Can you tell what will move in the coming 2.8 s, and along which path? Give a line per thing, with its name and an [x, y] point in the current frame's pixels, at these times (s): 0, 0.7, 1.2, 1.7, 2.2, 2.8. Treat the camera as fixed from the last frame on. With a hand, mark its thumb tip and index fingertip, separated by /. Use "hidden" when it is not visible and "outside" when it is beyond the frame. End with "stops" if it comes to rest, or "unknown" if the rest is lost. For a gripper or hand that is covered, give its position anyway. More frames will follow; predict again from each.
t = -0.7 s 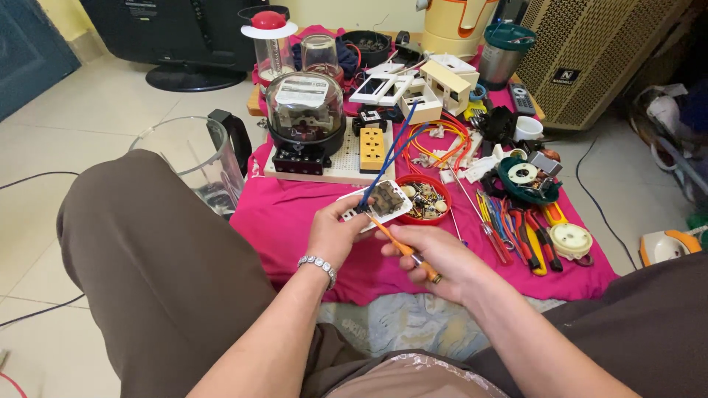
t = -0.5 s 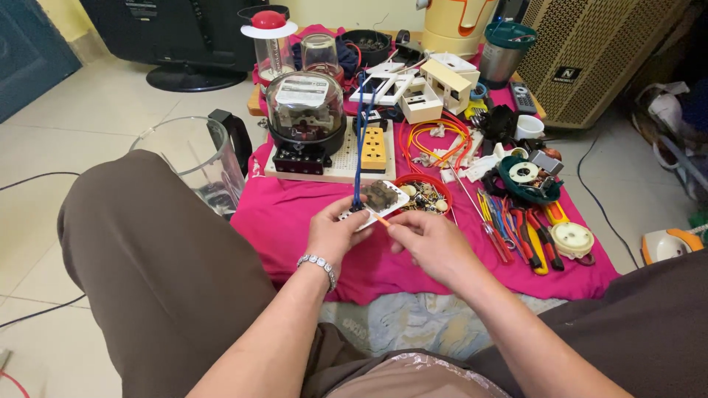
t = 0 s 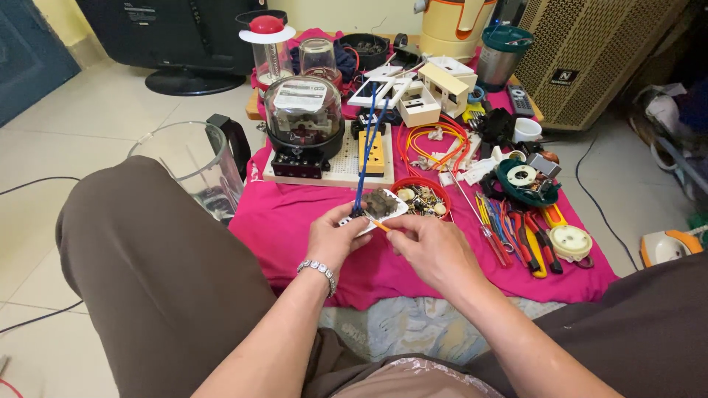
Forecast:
orange screwdriver: [398, 238] [398, 236] [397, 240] [395, 246] [394, 247] [401, 255]
right hand: [392, 238]/[383, 227] [391, 234]/[381, 225] [393, 235]/[380, 229] [393, 236]/[384, 230] [386, 240]/[381, 233] [388, 237]/[372, 241]

